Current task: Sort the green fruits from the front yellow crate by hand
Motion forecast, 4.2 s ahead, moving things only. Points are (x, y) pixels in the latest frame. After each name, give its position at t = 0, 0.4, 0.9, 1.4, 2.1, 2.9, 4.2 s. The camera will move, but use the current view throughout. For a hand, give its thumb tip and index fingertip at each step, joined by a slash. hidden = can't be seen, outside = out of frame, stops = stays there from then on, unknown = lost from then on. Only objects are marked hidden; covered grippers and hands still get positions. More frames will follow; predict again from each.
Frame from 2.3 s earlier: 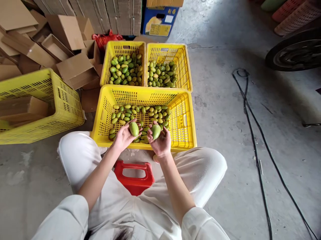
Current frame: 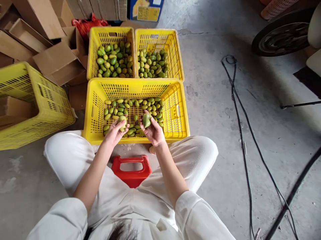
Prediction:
dark green mango: (146, 120) (149, 124) (147, 129) (148, 121) (148, 127) (147, 125) (148, 128)
left hand: (127, 120)/(125, 117) (121, 114)/(123, 119) (132, 124)/(124, 123) (129, 120)/(126, 119) (129, 121)/(126, 119) (132, 123)/(126, 122) (127, 119)/(122, 121)
right hand: (149, 118)/(148, 113) (151, 113)/(147, 117) (142, 124)/(146, 122) (149, 117)/(147, 115) (145, 118)/(147, 119) (142, 120)/(144, 120) (145, 118)/(147, 121)

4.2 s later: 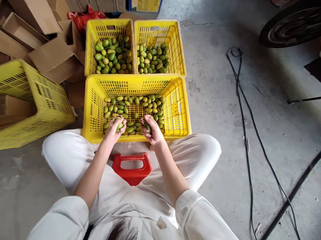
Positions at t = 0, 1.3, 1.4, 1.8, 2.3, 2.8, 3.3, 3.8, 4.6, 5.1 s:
light green mango: (119, 125) (118, 124) (118, 124) (119, 117) (123, 118) (106, 121) (111, 116) (115, 123) (116, 118) (115, 120)
dark green mango: (147, 126) (147, 123) (147, 123) (149, 117) (147, 120) (153, 127) (151, 122) stops
left hand: (125, 118)/(121, 119) (128, 120)/(122, 119) (122, 115)/(120, 117) (120, 113)/(118, 112) (123, 114)/(122, 114) (105, 107)/(107, 117) (108, 109)/(108, 111) (118, 110)/(118, 117) (114, 109)/(115, 112) (121, 114)/(118, 116)
right hand: (144, 116)/(147, 119) (142, 121)/(145, 118) (145, 116)/(146, 117) (152, 113)/(151, 109) (147, 116)/(145, 113) (152, 113)/(153, 120) (155, 112)/(153, 113) (153, 111)/(152, 115) (153, 112)/(152, 111) (148, 119)/(151, 118)

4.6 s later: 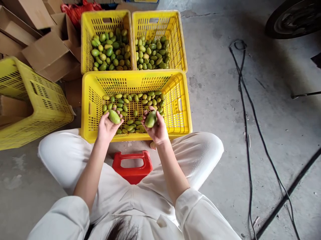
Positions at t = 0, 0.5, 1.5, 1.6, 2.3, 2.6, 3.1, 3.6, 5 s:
light green mango: (114, 117) (113, 120) (115, 124) (115, 125) (113, 121) (114, 123) (112, 122) (116, 118) (118, 120)
left hand: (112, 109)/(113, 111) (119, 113)/(116, 115) (117, 113)/(117, 113) (119, 113)/(116, 115) (121, 113)/(116, 115) (119, 112)/(117, 117) (122, 116)/(115, 116) (114, 112)/(113, 112) (113, 111)/(117, 113)
right hand: (153, 111)/(151, 110) (147, 118)/(150, 116) (154, 112)/(153, 108) (153, 112)/(154, 112) (154, 111)/(154, 109) (154, 110)/(156, 116) (154, 109)/(155, 111) (156, 108)/(154, 107) (153, 109)/(146, 109)

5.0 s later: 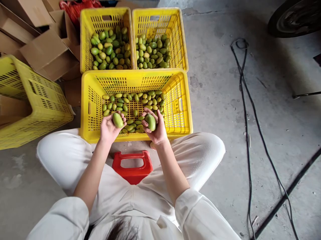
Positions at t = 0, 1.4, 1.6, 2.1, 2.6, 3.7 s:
dark green mango: (150, 122) (151, 122) (149, 116) (150, 123) (146, 117) (109, 34)
left hand: (113, 111)/(117, 113) (119, 111)/(117, 116) (112, 112)/(113, 112) (125, 117)/(120, 117) (119, 116)/(119, 111) (116, 119)/(115, 117)
right hand: (153, 109)/(146, 109) (151, 112)/(151, 114) (154, 111)/(152, 105) (144, 117)/(148, 115) (151, 116)/(150, 109) (136, 86)/(133, 84)

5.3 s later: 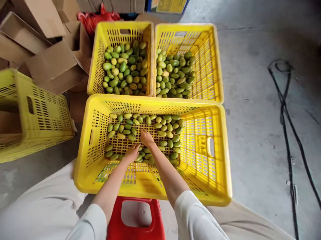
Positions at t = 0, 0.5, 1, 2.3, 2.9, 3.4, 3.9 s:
yellow-green mango: (131, 138) (131, 138) (132, 140) (127, 159) (131, 157) (138, 156) (127, 160)
small green mango: (148, 121) (148, 121) (151, 138) (176, 180) (174, 173) (160, 163) (171, 166)
right hand: (142, 135)/(139, 131) (139, 132)/(135, 127) (145, 140)/(147, 136) (173, 176)/(168, 164) (169, 169)/(169, 158) (167, 168)/(163, 157) (171, 159)/(166, 156)

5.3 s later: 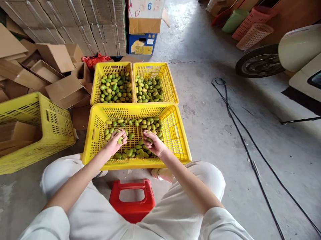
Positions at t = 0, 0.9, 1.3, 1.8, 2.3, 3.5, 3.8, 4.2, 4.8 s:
yellow-green mango: (119, 139) (119, 137) (118, 133) (124, 132) (120, 136) (123, 133) (118, 137) stops
small green mango: (149, 140) (154, 133) (160, 132) (152, 128) (155, 136) (155, 132) (155, 138) (152, 132) (152, 132)
left hand: (127, 131)/(122, 134) (124, 126)/(124, 133) (124, 126)/(121, 127) (123, 126)/(125, 126) (127, 129)/(123, 132) (125, 127)/(126, 127) (125, 131)/(123, 132) (122, 125)/(124, 126) (115, 123)/(123, 130)
right hand: (143, 134)/(147, 135) (152, 124)/(151, 127) (156, 125)/(159, 126) (154, 123)/(153, 121) (151, 123)/(152, 132) (151, 125)/(154, 127) (149, 125)/(152, 133) (151, 125)/(153, 124) (153, 126)/(149, 124)

